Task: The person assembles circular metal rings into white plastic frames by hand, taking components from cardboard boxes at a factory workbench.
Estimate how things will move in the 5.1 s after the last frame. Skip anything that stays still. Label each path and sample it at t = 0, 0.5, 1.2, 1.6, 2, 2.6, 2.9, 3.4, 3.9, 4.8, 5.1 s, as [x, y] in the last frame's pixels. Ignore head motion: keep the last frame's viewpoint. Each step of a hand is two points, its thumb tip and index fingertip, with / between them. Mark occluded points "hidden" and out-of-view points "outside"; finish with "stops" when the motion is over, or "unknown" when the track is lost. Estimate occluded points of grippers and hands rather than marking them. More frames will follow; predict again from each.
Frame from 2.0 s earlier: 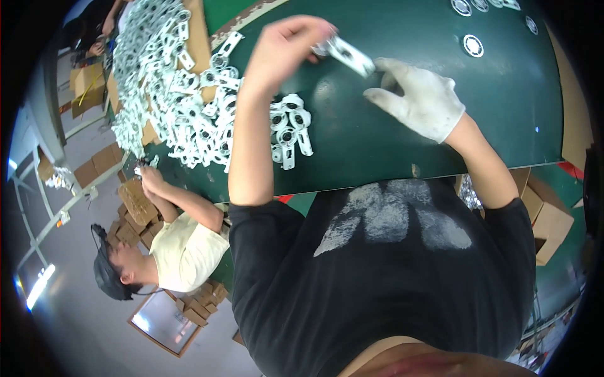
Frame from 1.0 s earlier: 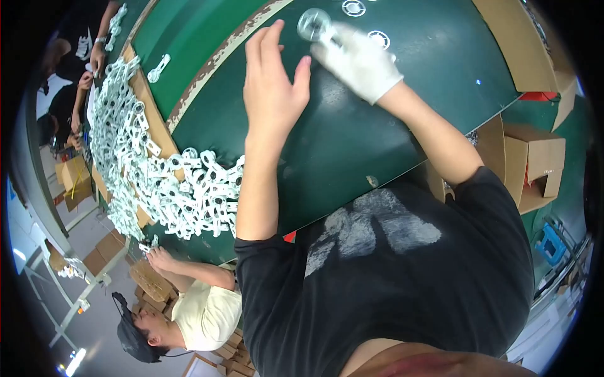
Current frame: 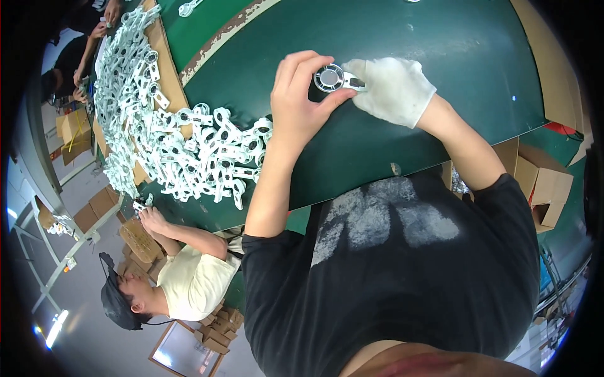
white plastic fan frame: [343, 80] [340, 92] [342, 95] [295, 51] [259, 23] outside stops
white plastic fan frame: hidden hidden hidden hidden hidden outside outside [344, 86] [345, 96] [344, 98] [337, 81]
round metal ring grille: [328, 78] [325, 91] [330, 99] [290, 52] [257, 20] outside stops
round metal ring grille: outside outside outside outside outside outside [379, 21] [327, 82] [329, 98] [331, 102] [322, 81]
left hand: [350, 90]/[330, 60] [353, 102]/[325, 68] [343, 103]/[342, 79] [201, 32]/[205, 25] [191, 113]/[183, 107] outside [392, 15]/[390, 9] [328, 74]/[329, 62] [340, 111]/[335, 80] [336, 101]/[340, 81] [321, 79]/[321, 67]
right hand: [357, 87]/[348, 72] [351, 106]/[343, 100] [334, 111]/[340, 89] [342, 76]/[341, 38] [344, 82]/[341, 49] outside outside [348, 90]/[347, 79] [347, 101]/[343, 84] [329, 110]/[336, 100] [331, 97]/[335, 77]

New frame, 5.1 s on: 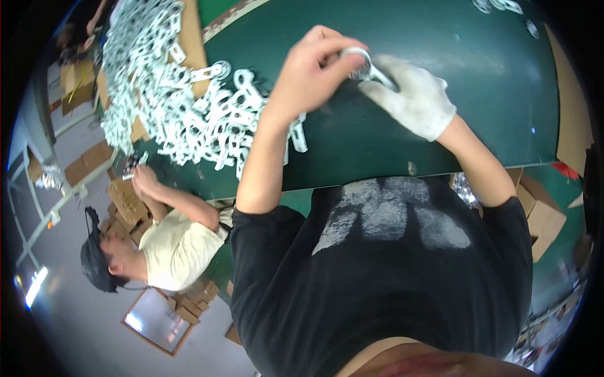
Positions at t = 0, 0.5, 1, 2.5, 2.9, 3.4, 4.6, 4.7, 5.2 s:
white plastic fan frame: [368, 68] outside outside outside outside outside hidden hidden hidden
white plastic fan frame: [211, 73] [216, 70] [366, 36] [403, 37] [390, 54] [387, 58] [388, 76] [387, 73] hidden
round metal ring grille: [355, 65] outside outside outside outside outside hidden hidden hidden
round metal ring grille: hidden hidden hidden [375, 39] [374, 51] [368, 57] [375, 79] [373, 75] hidden
left hand: [358, 62]/[361, 50] [227, 70]/[221, 59] [336, 62]/[346, 29] [376, 54]/[383, 23] [365, 66]/[385, 34] [367, 70]/[385, 40] [398, 87]/[404, 67] [394, 80]/[401, 64] outside
right hand: [365, 83]/[370, 63] [375, 81]/[374, 59] [375, 69]/[388, 20] [415, 44]/[414, 32] [395, 61]/[396, 44] [389, 66]/[389, 49] [373, 84]/[382, 76] [370, 83]/[381, 73] [382, 63]/[381, 46]

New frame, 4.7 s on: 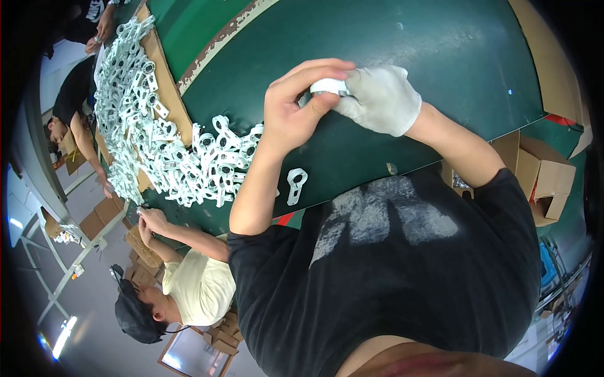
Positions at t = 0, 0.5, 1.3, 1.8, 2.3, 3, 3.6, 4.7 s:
white plastic fan frame: [296, 186] [296, 186] [307, 194] [318, 195] [291, 119] [333, 65] [338, 74] hidden
round metal ring grille: hidden hidden hidden hidden hidden [319, 111] [342, 112] [348, 123]
left hand: [341, 93]/[345, 75] [171, 41]/[181, 34] [307, 181]/[289, 163] [313, 179]/[302, 174] [289, 100]/[278, 95] [328, 113]/[317, 97] [325, 103]/[315, 94] [352, 137]/[349, 114]
right hand: [326, 100]/[337, 87] [334, 77]/[332, 60] [344, 52]/[338, 39] outside [318, 66]/[309, 38] [340, 72]/[339, 45] [349, 78]/[345, 57] [349, 71]/[349, 59]

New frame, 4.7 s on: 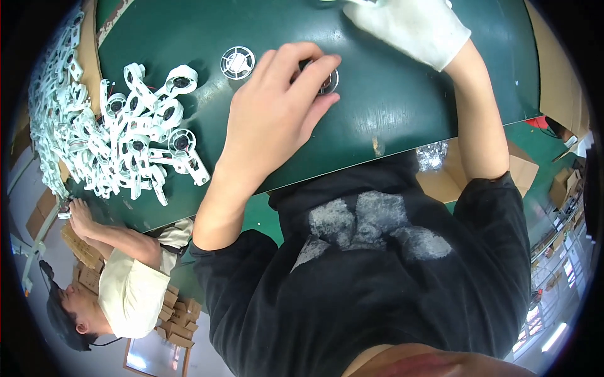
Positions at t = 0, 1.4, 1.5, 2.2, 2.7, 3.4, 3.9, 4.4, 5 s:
white plastic fan frame: [173, 87] [173, 87] [173, 87] [173, 87] [174, 49] outside [328, 12] [335, 35] [329, 49]
round metal ring grille: [324, 79] [315, 51] [312, 47] hidden hidden hidden hidden hidden hidden
round metal ring grille: [238, 62] [238, 62] [238, 62] [238, 62] [238, 62] [252, 63] [275, 56] [284, 53] [307, 49]
left hand: [328, 99]/[334, 63] [322, 81]/[326, 27] [324, 77]/[321, 15] unknown
right hand: outside [302, 71]/[308, 68] [299, 66]/[300, 57] [300, 45]/[303, 37] [303, 59]/[296, 30] [336, 4]/outside [332, 25]/[330, 3] [358, 45]/[344, 35] [346, 59]/[324, 49]

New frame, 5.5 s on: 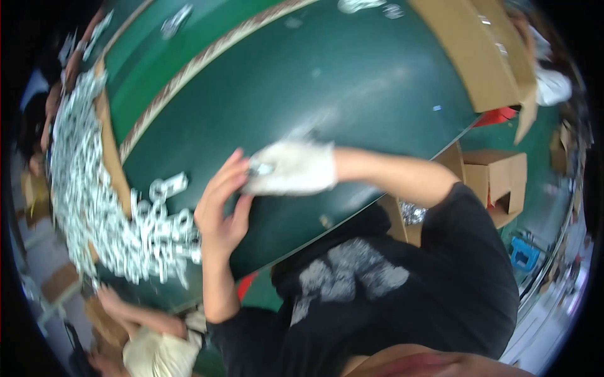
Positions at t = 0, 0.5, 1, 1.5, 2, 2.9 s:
white plastic fan frame: [258, 169] [235, 162] [228, 146] [248, 119] [293, 137] [294, 168]
round metal ring grille: hidden hidden hidden hidden [270, 138] [275, 171]
left hand: [245, 190]/[241, 172] [238, 166]/[233, 146] [230, 148]/[229, 133] [248, 131]/[251, 105] [298, 162]/[275, 106] [308, 184]/[275, 140]
right hand: [246, 192]/[258, 187] [237, 175]/[240, 163] [234, 157]/[227, 154] [247, 142]/[237, 135] [297, 166]/[319, 165] [307, 192]/[326, 188]

